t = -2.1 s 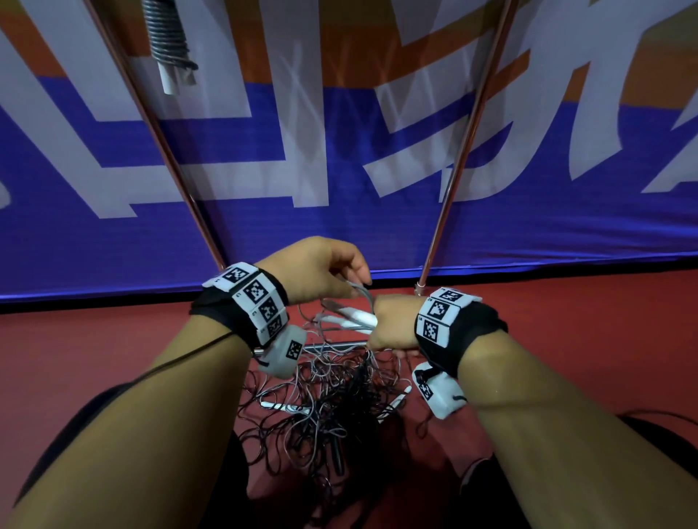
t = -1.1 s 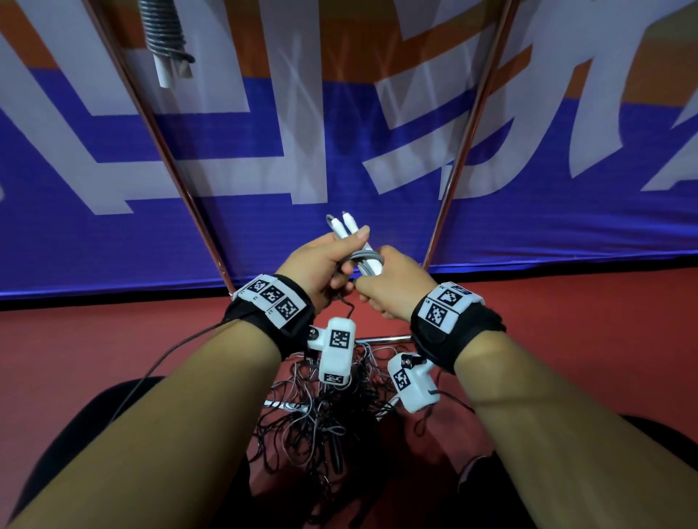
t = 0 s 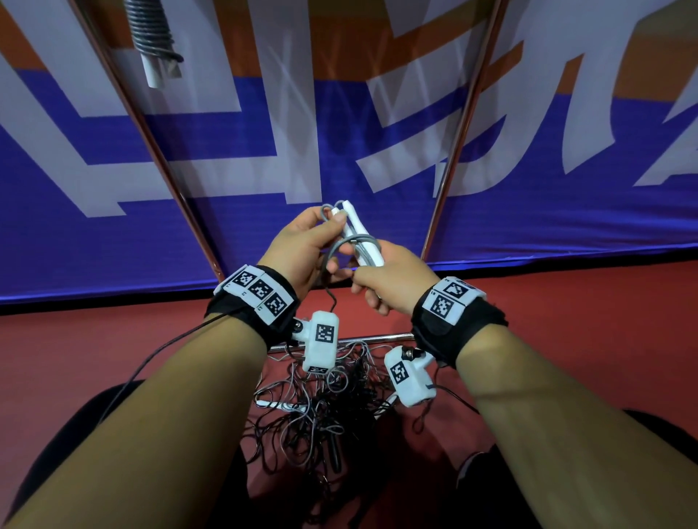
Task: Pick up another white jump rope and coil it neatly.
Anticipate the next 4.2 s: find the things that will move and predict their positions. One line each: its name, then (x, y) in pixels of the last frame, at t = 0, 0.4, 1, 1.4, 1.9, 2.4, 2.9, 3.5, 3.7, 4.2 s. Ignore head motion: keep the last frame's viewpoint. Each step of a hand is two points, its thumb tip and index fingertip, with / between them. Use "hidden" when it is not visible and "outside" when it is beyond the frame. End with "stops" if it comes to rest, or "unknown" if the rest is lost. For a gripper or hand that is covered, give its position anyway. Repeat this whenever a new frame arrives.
white jump rope with grey cord: (364, 242) (356, 246) (361, 239) (362, 244) (393, 250) (386, 247) (390, 247) (367, 247) (370, 250) (347, 322)
left hand: (346, 215)/(345, 221) (337, 225)/(347, 224) (347, 212)/(345, 214) (352, 222)/(337, 221) (383, 254)/(380, 279) (365, 262)/(360, 273) (369, 256)/(365, 281) (360, 270)/(350, 290) (349, 288)/(344, 296) (332, 285)/(336, 280)
right hand: (358, 276)/(346, 256) (351, 282)/(349, 274) (356, 278)/(348, 266) (362, 269)/(365, 258) (385, 264)/(395, 262) (366, 264)/(379, 253) (382, 270)/(381, 269) (360, 259)/(364, 263) (368, 272)/(368, 266) (357, 341)/(355, 334)

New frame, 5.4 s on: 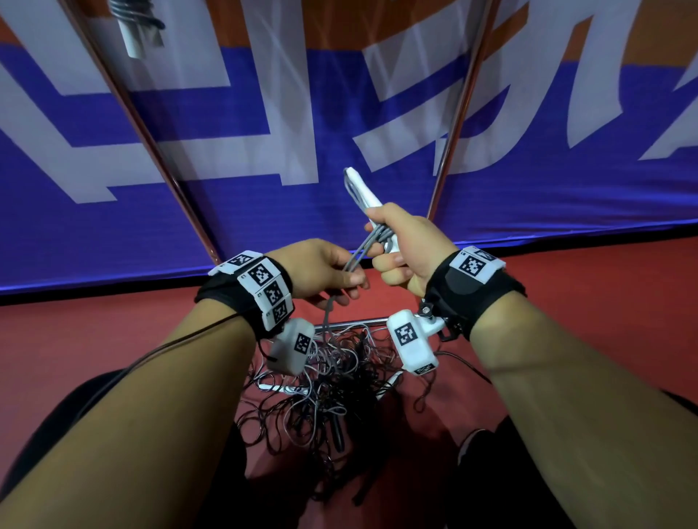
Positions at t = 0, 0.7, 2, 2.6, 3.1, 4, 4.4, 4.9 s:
white jump rope with grey cord: (381, 224) (353, 297) (388, 234) (394, 230) (381, 235) (378, 232) (354, 287) (380, 263)
left hand: (361, 277)/(363, 287) (321, 268)/(333, 262) (365, 285)/(375, 276) (365, 247)/(367, 255) (359, 258)/(364, 273) (351, 282)/(358, 276) (332, 253)/(339, 248) (353, 271)/(372, 264)
right hand: (368, 213)/(371, 230) (355, 322)/(323, 306) (383, 245)/(391, 242) (386, 244)/(393, 243) (372, 261)/(371, 249) (372, 228)/(370, 240) (354, 306)/(363, 323) (375, 268)/(383, 289)

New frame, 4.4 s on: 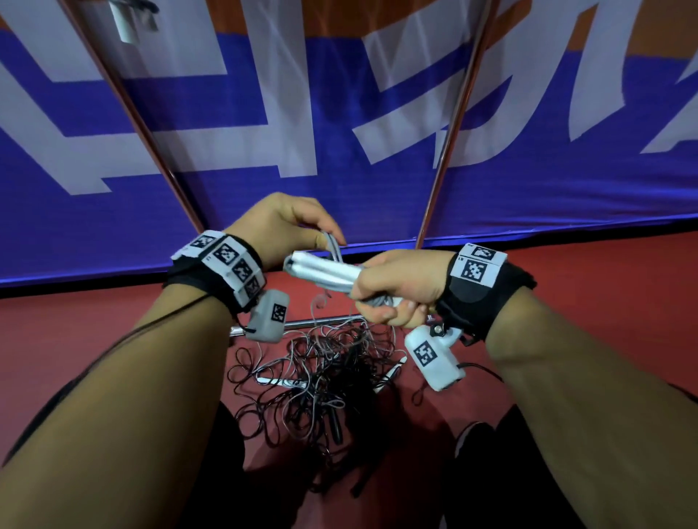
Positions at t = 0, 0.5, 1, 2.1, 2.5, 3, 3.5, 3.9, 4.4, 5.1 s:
white jump rope with grey cord: (353, 280) (380, 256) (376, 222) (359, 268) (380, 236) (381, 237) (391, 236) (376, 241) (368, 285) (381, 250)
left hand: (331, 246)/(338, 240) (352, 264)/(372, 257) (357, 248)/(346, 259) (346, 254)/(357, 249) (362, 268)/(351, 263) (360, 237)/(363, 241) (367, 239)/(365, 252) (365, 269)/(359, 272) (331, 271)/(343, 263) (367, 273)/(362, 283)
right hand: (354, 299)/(362, 317) (374, 261)/(383, 282) (355, 224)/(367, 245) (358, 278)/(363, 284) (371, 232)/(376, 257) (373, 211)/(369, 232) (391, 217)/(385, 241) (363, 222)/(365, 240) (351, 278)/(358, 296) (373, 251)/(394, 261)

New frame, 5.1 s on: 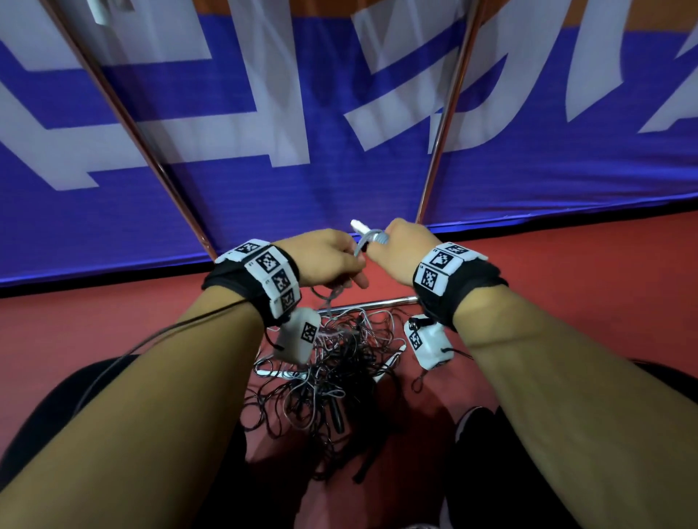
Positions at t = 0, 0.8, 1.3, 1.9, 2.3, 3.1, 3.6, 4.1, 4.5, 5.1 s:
white jump rope with grey cord: (376, 238) (411, 205) (389, 217) (389, 220) (394, 216) (374, 233) (365, 253) (368, 264) (371, 235) (384, 235)
left hand: (363, 262)/(358, 271) (315, 287)/(307, 281) (370, 256)/(371, 244) (366, 261)/(350, 257) (359, 242)/(348, 244) (357, 251)/(358, 259) (334, 249)/(340, 252) (361, 262)/(356, 254) (336, 255)/(329, 265) (367, 265)/(353, 255)
right hand: (368, 239)/(390, 249) (402, 201)/(405, 234) (377, 216)/(392, 222) (379, 221)/(395, 222) (387, 223)/(393, 237) (358, 210)/(359, 226) (349, 238)/(348, 257) (362, 268)/(376, 279) (361, 237)/(367, 254) (372, 208)/(370, 234)

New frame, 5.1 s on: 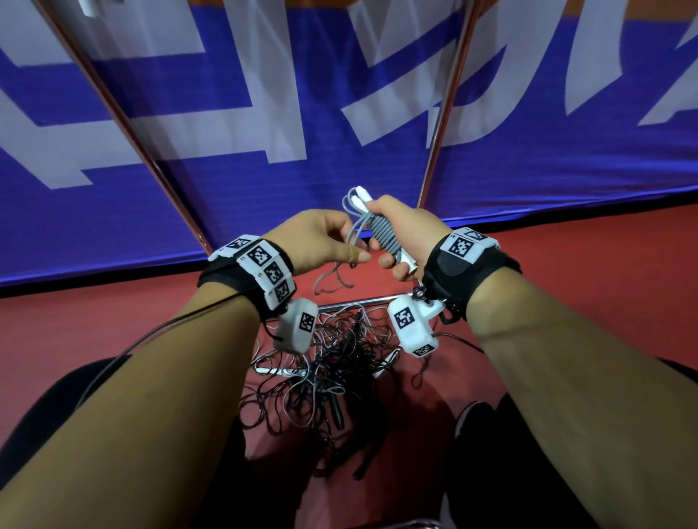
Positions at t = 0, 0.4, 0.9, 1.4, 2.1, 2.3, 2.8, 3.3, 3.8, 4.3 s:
white jump rope with grey cord: (383, 231) (382, 230) (367, 295) (379, 230) (386, 233) (388, 232) (389, 229) (370, 255) (356, 276) (376, 237)
left hand: (366, 261)/(351, 252) (357, 270)/(347, 268) (341, 255)/(351, 250) (339, 264)/(345, 259) (363, 222)/(346, 241) (352, 214)/(351, 230) (357, 228)/(362, 243) (339, 246)/(342, 246) (354, 267)/(361, 262) (359, 265)/(347, 264)
right hand: (370, 204)/(368, 230) (370, 203)/(369, 227) (341, 286)/(355, 301) (361, 219)/(382, 248) (376, 193)/(376, 218) (377, 195)/(375, 217) (373, 187)/(371, 211) (347, 230)/(342, 246) (347, 276)/(361, 286) (364, 231)/(375, 242)

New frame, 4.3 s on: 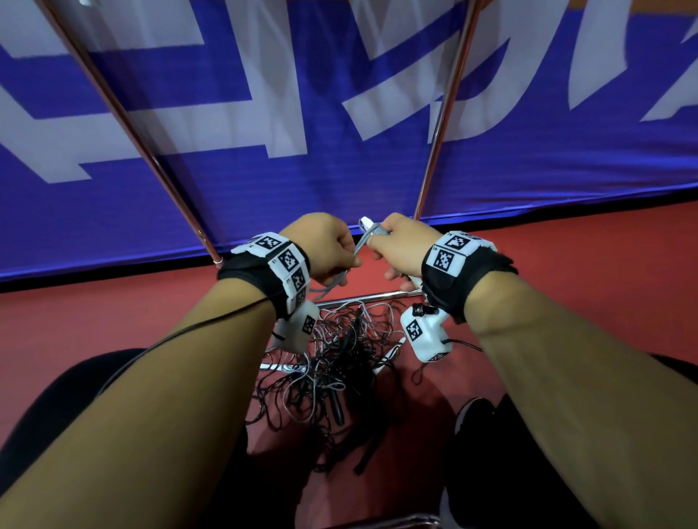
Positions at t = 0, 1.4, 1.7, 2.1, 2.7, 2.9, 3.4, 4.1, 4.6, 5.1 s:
white jump rope with grey cord: (377, 232) (376, 253) (377, 256) (377, 288) (382, 256) (387, 243) (375, 269) (381, 236) (389, 226) (392, 214)
left hand: (360, 261)/(348, 259) (348, 251)/(347, 245) (341, 243)/(355, 244) (359, 250)/(365, 245) (340, 264)/(337, 272) (342, 261)/(337, 261) (334, 237)/(342, 235) (349, 239)/(355, 230) (367, 204)/(368, 230) (372, 220)/(366, 223)
right hand: (365, 226)/(376, 238) (353, 223)/(359, 247) (351, 236)/(355, 259) (344, 277)/(350, 292) (352, 236)/(370, 264) (358, 214)/(371, 239) (344, 246)/(346, 272) (374, 235)/(383, 252) (385, 226)/(392, 242) (379, 213)/(385, 227)

